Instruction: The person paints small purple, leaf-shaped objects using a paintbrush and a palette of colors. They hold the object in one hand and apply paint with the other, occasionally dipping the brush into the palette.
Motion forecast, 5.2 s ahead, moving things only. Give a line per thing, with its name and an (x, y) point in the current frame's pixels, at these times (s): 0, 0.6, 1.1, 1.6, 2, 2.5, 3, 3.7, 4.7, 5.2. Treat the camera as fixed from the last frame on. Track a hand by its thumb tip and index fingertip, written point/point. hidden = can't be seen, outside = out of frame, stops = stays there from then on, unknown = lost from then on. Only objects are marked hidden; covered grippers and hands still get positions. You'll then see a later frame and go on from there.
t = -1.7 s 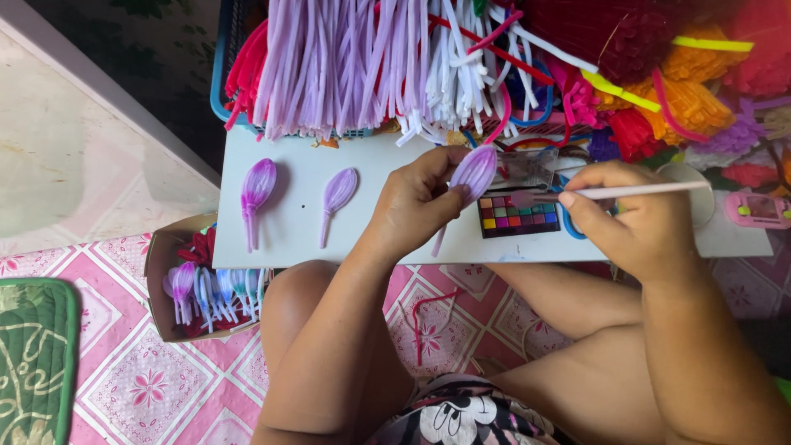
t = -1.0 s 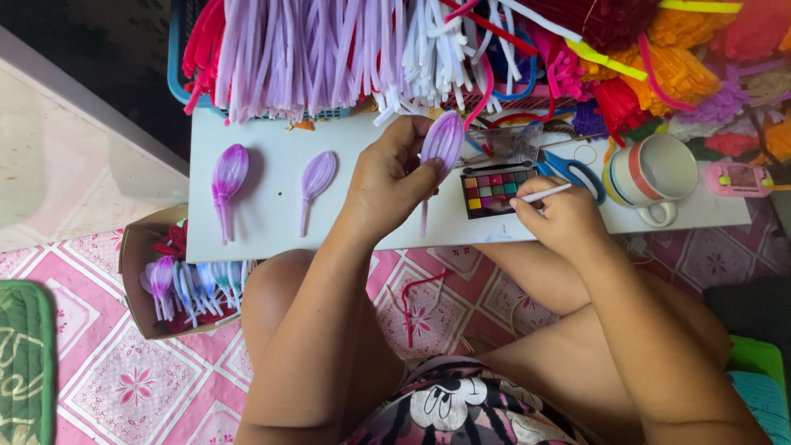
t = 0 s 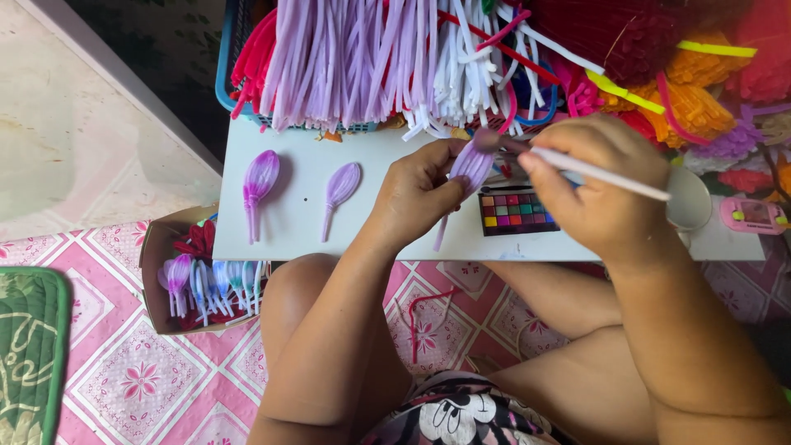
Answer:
purple pipe-cleaner petal: (470, 169) (471, 170) (475, 169) (460, 163) stops
pink-handled brush: (573, 166) (597, 168) (611, 168) (555, 208) (545, 210) (603, 191) (559, 211) (550, 219) (576, 198) (542, 208)
left hand: (459, 186)/(477, 159) (458, 188)/(480, 162) (463, 187)/(481, 156) (455, 170)/(454, 162) (456, 165)/(453, 163) (456, 159)/(444, 171) (458, 160)/(437, 175) (458, 165)/(432, 176) (456, 157)/(442, 169) (457, 158)/(454, 165)
right hand: (526, 150)/(538, 142) (549, 148)/(559, 139) (555, 153)/(564, 149) (538, 220)/(543, 212) (526, 216)/(531, 209) (564, 190)/(571, 186) (508, 205)/(525, 204) (495, 209)/(510, 201) (543, 203)/(551, 199) (528, 212)/(533, 204)

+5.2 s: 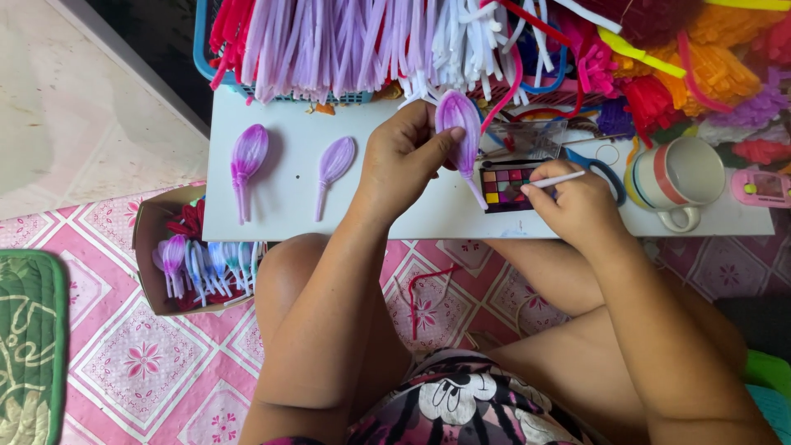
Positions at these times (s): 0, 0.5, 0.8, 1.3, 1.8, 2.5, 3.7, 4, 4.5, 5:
pink-handled brush: (546, 183) (539, 189) (536, 187) (574, 168) (549, 179) (539, 192) (621, 171) (585, 184) (557, 181) (541, 190)
left hand: (457, 129)/(454, 137) (457, 131)/(452, 139) (455, 131)/(450, 138) (460, 136)/(438, 151) (455, 136)/(430, 148) (449, 132)/(425, 145) (459, 133)/(455, 136) (462, 133)/(440, 147) (456, 128)/(449, 136) (455, 131)/(448, 138)
right hand: (531, 187)/(537, 179) (526, 196)/(530, 188) (520, 195)/(526, 186) (519, 165)/(535, 162) (490, 175)/(512, 172) (486, 185)/(504, 183) (557, 156)/(571, 152) (517, 177)/(533, 163) (539, 188)/(545, 180) (525, 196)/(531, 188)

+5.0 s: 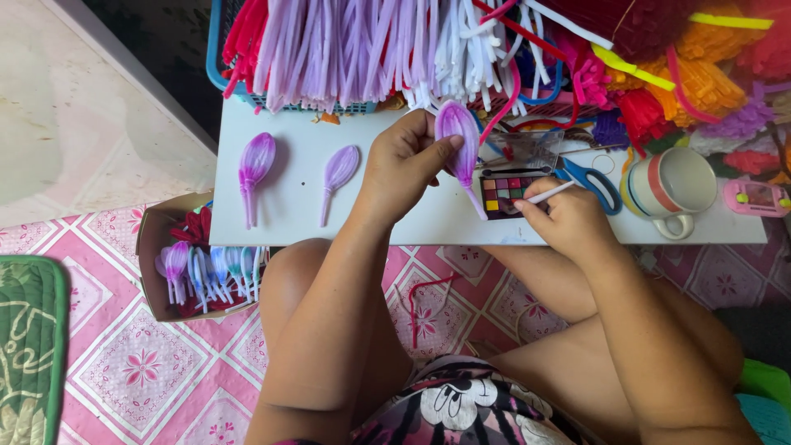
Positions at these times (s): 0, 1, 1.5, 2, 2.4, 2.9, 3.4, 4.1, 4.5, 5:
purple pipe-cleaner petal: (457, 143) (461, 144) (464, 143) (465, 144) (465, 142) (462, 146) (465, 147) (469, 155) stops
pink-handled brush: (539, 198) (571, 203) (604, 205) (628, 203) (595, 184) (546, 192) (550, 186) (597, 145) (586, 143) (567, 153)
left hand: (456, 139)/(450, 146) (459, 141)/(438, 155) (462, 140)/(456, 146) (462, 142)/(462, 143) (464, 143)/(464, 140) (460, 145)/(460, 144) (460, 146)/(459, 146) (464, 156)/(480, 139) (464, 158)/(480, 143) (464, 156)/(487, 138)
right hand: (524, 204)/(529, 196) (514, 188)/(529, 185) (543, 189)/(555, 184) (568, 191)/(573, 187) (566, 187)/(572, 178) (532, 199)/(534, 191) (535, 193)/(540, 185) (540, 137)/(553, 126) (531, 128)/(549, 118) (508, 143)/(525, 129)

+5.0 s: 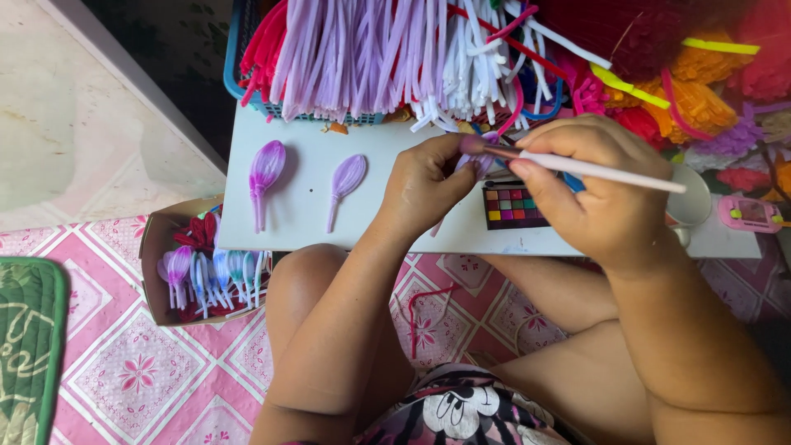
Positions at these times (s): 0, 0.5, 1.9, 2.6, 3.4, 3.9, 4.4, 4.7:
pink-handled brush: (572, 166) (569, 150) (547, 206) (600, 163) (634, 161) (650, 166) (628, 179) (561, 203)
left hand: (471, 167)/(493, 151) (469, 171)/(483, 160) (466, 166)/(473, 150) (474, 176)/(486, 172) (470, 179)/(494, 167) (477, 176)/(493, 170) (472, 169)/(483, 164) (470, 172)/(485, 160)
right hand: (517, 155)/(533, 142) (532, 140)/(547, 136) (531, 213)/(537, 207) (553, 150)/(565, 141) (583, 144)/(592, 142) (580, 157)/(591, 151) (572, 182)/(582, 176) (542, 210)/(545, 202)

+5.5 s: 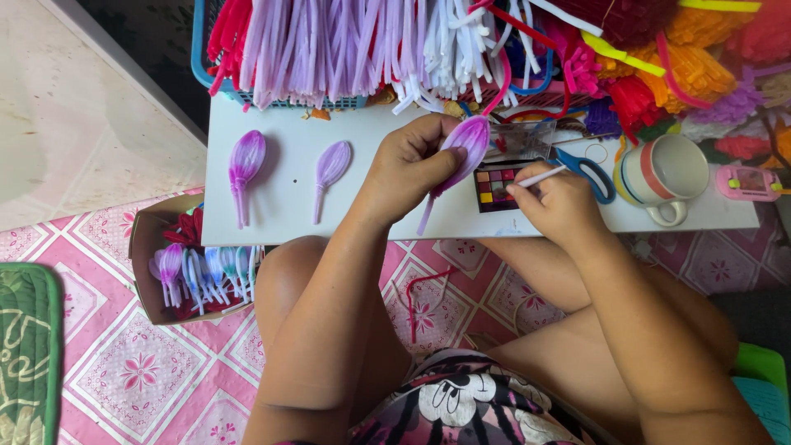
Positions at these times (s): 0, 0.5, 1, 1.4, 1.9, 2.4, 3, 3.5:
pink-handled brush: (533, 180) (531, 184) (652, 121) (630, 121) (589, 118) (548, 144) (571, 147) (577, 190)
left hand: (454, 157)/(470, 146) (453, 155)/(470, 143) (454, 158)/(469, 149) (455, 157)/(476, 147) (455, 153)/(474, 138) (458, 150)/(466, 145) (453, 153)/(467, 143) (459, 140)/(455, 137)
right hand: (516, 189)/(521, 181) (516, 193)/(522, 185) (586, 117)/(597, 113) (566, 120)/(572, 115) (535, 117)/(544, 102) (502, 132)/(517, 124) (523, 141)/(532, 136) (518, 178)/(534, 168)

